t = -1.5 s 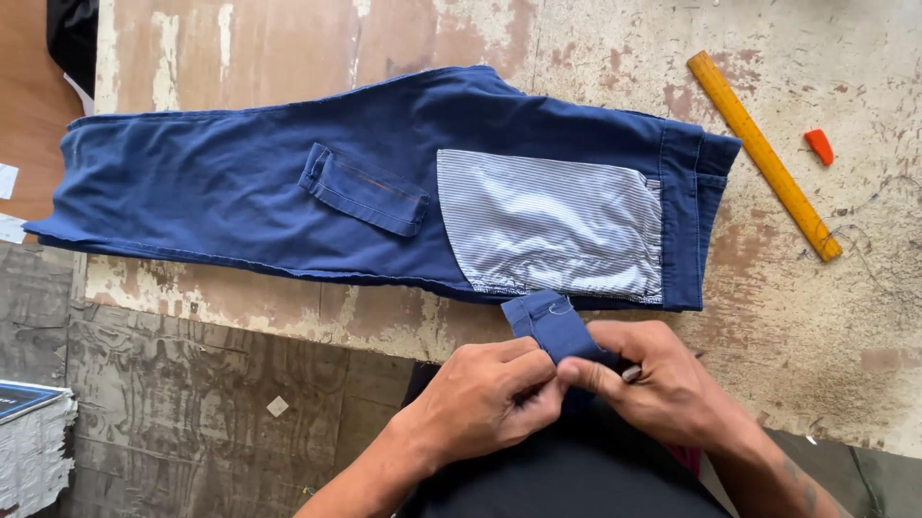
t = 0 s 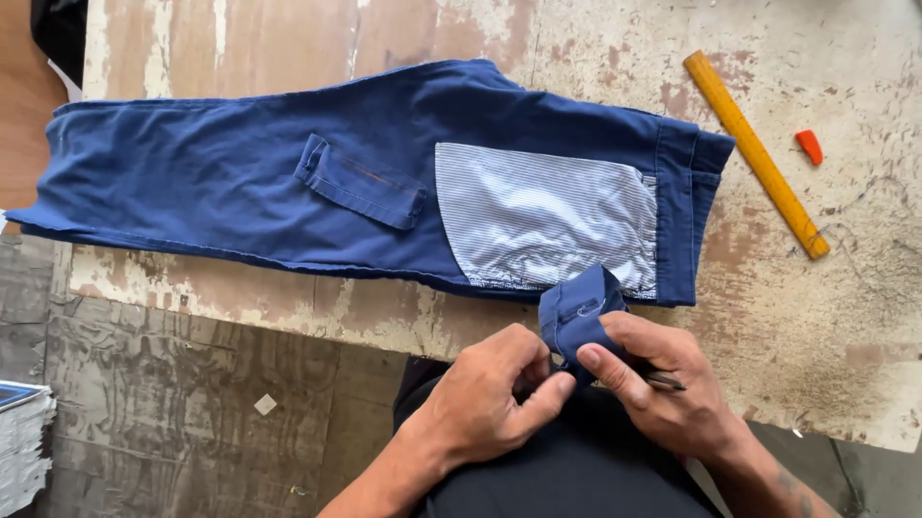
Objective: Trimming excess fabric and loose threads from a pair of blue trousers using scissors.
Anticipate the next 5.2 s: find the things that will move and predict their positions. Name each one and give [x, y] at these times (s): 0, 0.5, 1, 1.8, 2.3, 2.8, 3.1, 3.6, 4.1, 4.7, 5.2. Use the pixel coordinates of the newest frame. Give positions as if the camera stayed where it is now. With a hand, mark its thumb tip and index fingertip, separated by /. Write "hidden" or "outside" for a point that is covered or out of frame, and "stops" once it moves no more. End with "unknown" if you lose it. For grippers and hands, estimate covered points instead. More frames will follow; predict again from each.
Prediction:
blue fabric cuff strip: [579, 317] [597, 307] [551, 210] [505, 133] stops
blue fabric cuff strip: [360, 184] [360, 184] [360, 184] [359, 204] [347, 227] [469, 309] [534, 333] [477, 347] [521, 336] [533, 353] [534, 353]
small black thread snips: [660, 380] [672, 373] [823, 345] [680, 269] [627, 317] [630, 326] [632, 333] [636, 350] [607, 313] [620, 326] [599, 374]
left hand: [561, 381]/[538, 383] [541, 361]/[534, 372] [531, 237]/[521, 202] [337, 195]/[335, 191] [338, 241]/[322, 262] [461, 309]/[423, 277] [533, 332]/[507, 338] [460, 336]/[466, 303] [517, 364]/[520, 344] [527, 361]/[531, 353] [536, 372]/[539, 376]
right hand: [584, 356]/[577, 365] [618, 352]/[642, 370] [759, 313]/[744, 269] [687, 271]/[667, 293] [589, 327]/[590, 308] [536, 309]/[555, 315] [553, 322]/[559, 302] [642, 362]/[590, 332] [552, 334]/[553, 324] [647, 349]/[611, 293] [597, 396]/[642, 405]

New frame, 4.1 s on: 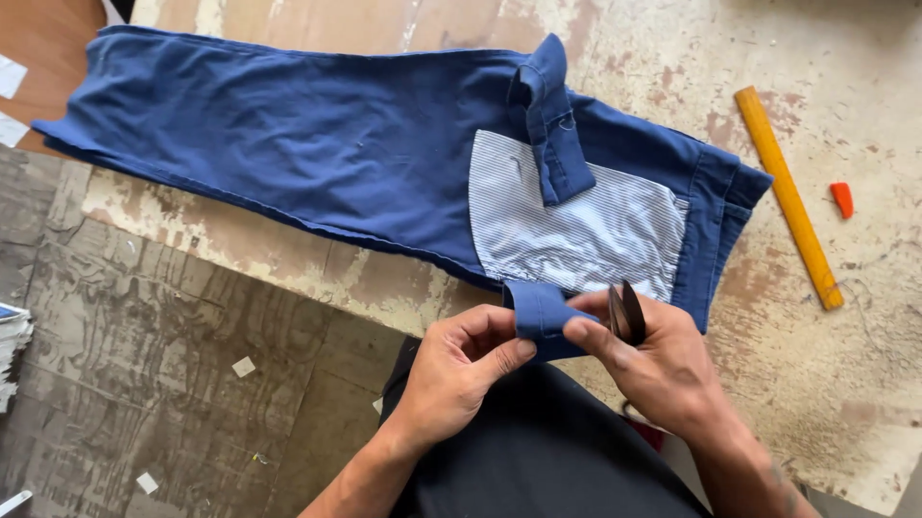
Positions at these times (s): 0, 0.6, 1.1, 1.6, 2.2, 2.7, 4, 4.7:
blue fabric cuff strip: [545, 318] [557, 335] [558, 334] [559, 336] [554, 355] [561, 353] [563, 313] [536, 268]
small black thread snips: [627, 314] [643, 325] [608, 373] [601, 376] [585, 394] [580, 392] [588, 378] [577, 352]
left hand: [534, 346]/[539, 328] [545, 344]/[549, 339] [553, 356]/[554, 361] [550, 358]/[547, 366] [550, 385]/[511, 401] [555, 387]/[516, 405] [537, 318]/[542, 325] [531, 309]/[535, 313]
right hand: [569, 326]/[570, 317] [672, 349]/[636, 293] [602, 394]/[646, 409] [597, 400]/[638, 407] [576, 405]/[602, 436] [576, 402]/[607, 434] [581, 395]/[574, 388] [571, 369]/[598, 388]

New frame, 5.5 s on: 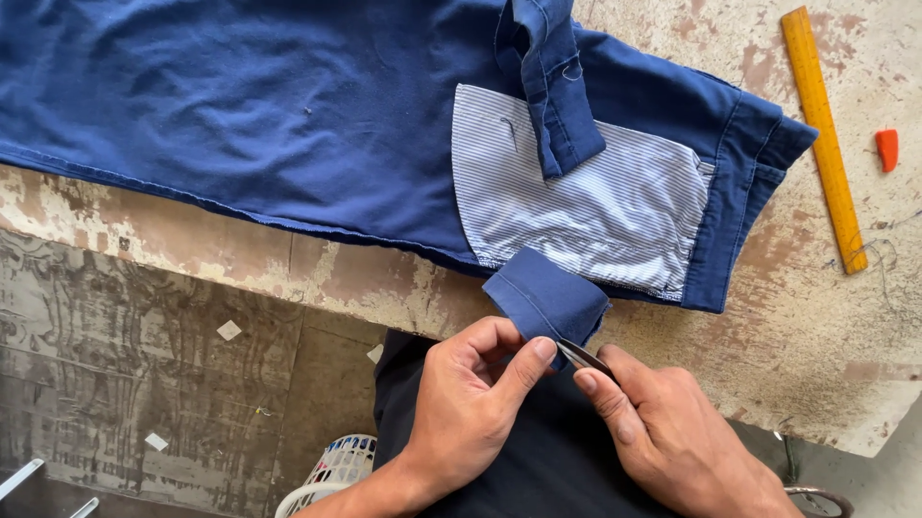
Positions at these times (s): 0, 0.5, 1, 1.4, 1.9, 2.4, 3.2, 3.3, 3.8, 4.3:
blue fabric cuff strip: [547, 302] [547, 301] [552, 319] [563, 339] [562, 330] [561, 328] [584, 369] [585, 367] [572, 353] [586, 373]
small black thread snips: [583, 360] [585, 369] [589, 378] [611, 390] [593, 382] [591, 386] [614, 398] [610, 399] [602, 397] [615, 405]
left hand: [551, 343]/[535, 371] [542, 353]/[534, 366] [545, 364]/[537, 379] [556, 362]/[535, 396] [559, 365]/[541, 393] [551, 368]/[534, 391] [565, 376]/[554, 408] [565, 377]/[555, 409] [581, 399]/[535, 421] [579, 422]/[543, 431]
right hand: [584, 381]/[616, 412] [585, 387]/[620, 423] [589, 398]/[619, 423] [603, 411]/[636, 433] [592, 404]/[623, 430] [588, 405]/[629, 444] [609, 422]/[649, 437] [606, 424]/[645, 438] [598, 424]/[640, 434] [611, 420]/[636, 445]

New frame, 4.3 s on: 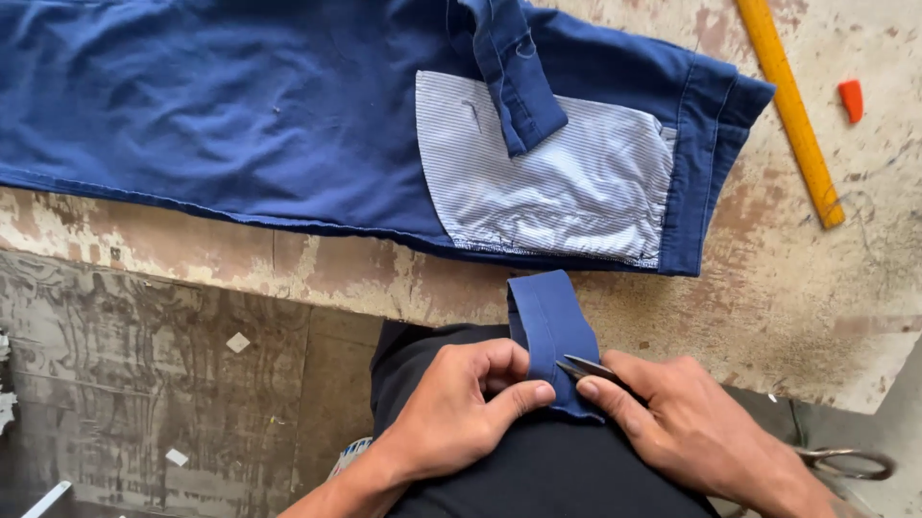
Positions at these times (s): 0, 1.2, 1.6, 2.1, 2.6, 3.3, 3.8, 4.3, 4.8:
blue fabric cuff strip: [555, 341] [568, 337] [536, 314] [544, 299] [549, 303] [530, 324] [511, 309] [521, 296] [536, 283]
small black thread snips: [591, 373] [600, 349] [585, 334] [571, 322] [574, 319] [571, 307] [566, 288] [577, 281] [562, 286]
left hand: [551, 389]/[516, 399] [576, 387]/[546, 396] [548, 366]/[521, 370] [555, 351]/[558, 259] [550, 329]/[569, 328] [543, 345]/[510, 355] [523, 313]/[499, 328] [524, 299]/[545, 269] [525, 304]/[541, 290]
right hand: [586, 387]/[614, 411] [592, 364]/[639, 392] [572, 354]/[616, 368] [563, 340]/[603, 358] [565, 339]/[610, 352] [556, 320]/[612, 343] [552, 304]/[577, 323] [563, 298]/[613, 322] [550, 302]/[600, 322]

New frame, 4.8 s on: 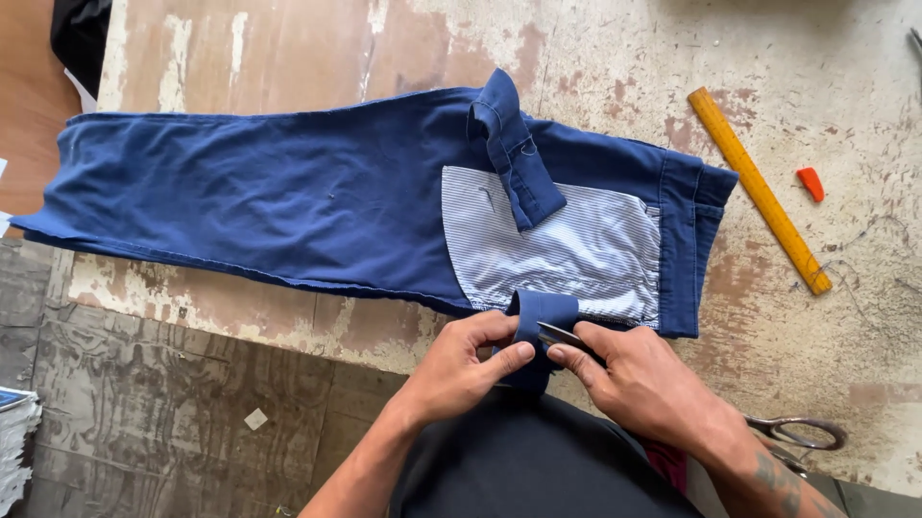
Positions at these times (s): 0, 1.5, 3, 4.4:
blue fabric cuff strip: [539, 331] [521, 343] [335, 450] outside
small black thread snips: [565, 338] [598, 316] hidden hidden
left hand: [530, 348]/[544, 338] [520, 351]/[527, 307] [333, 456]/[268, 462] outside
right hand: [555, 352]/[601, 371] [594, 325]/[606, 340] [404, 423]/[401, 425] unknown

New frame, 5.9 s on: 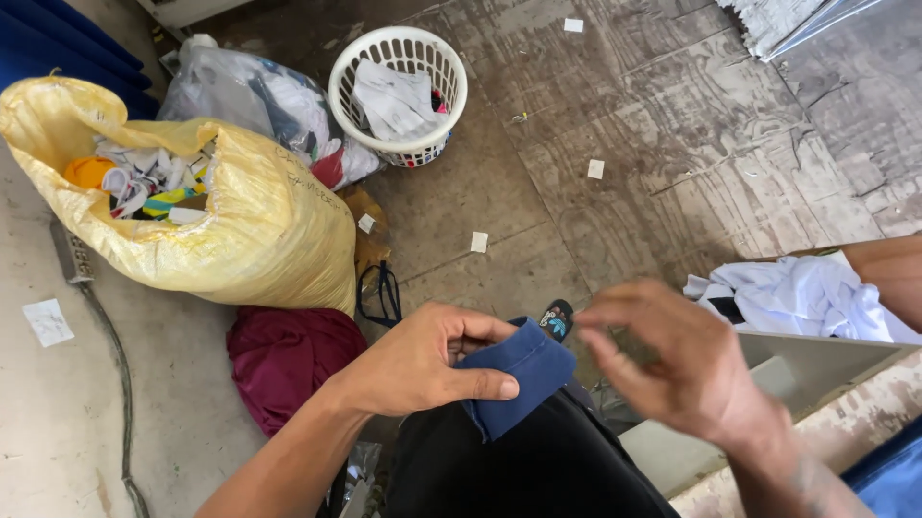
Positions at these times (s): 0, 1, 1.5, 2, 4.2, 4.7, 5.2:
blue fabric cuff strip: [521, 374] [491, 440] [398, 407] [556, 344] hidden hidden outside
left hand: [518, 387]/[541, 348] [509, 442]/[533, 410] [377, 384]/[379, 372] [535, 372]/[537, 326] unknown
right hand: [585, 342]/[585, 317] [563, 431]/[538, 405] [571, 360]/[569, 362] [574, 308]/[543, 294] unknown

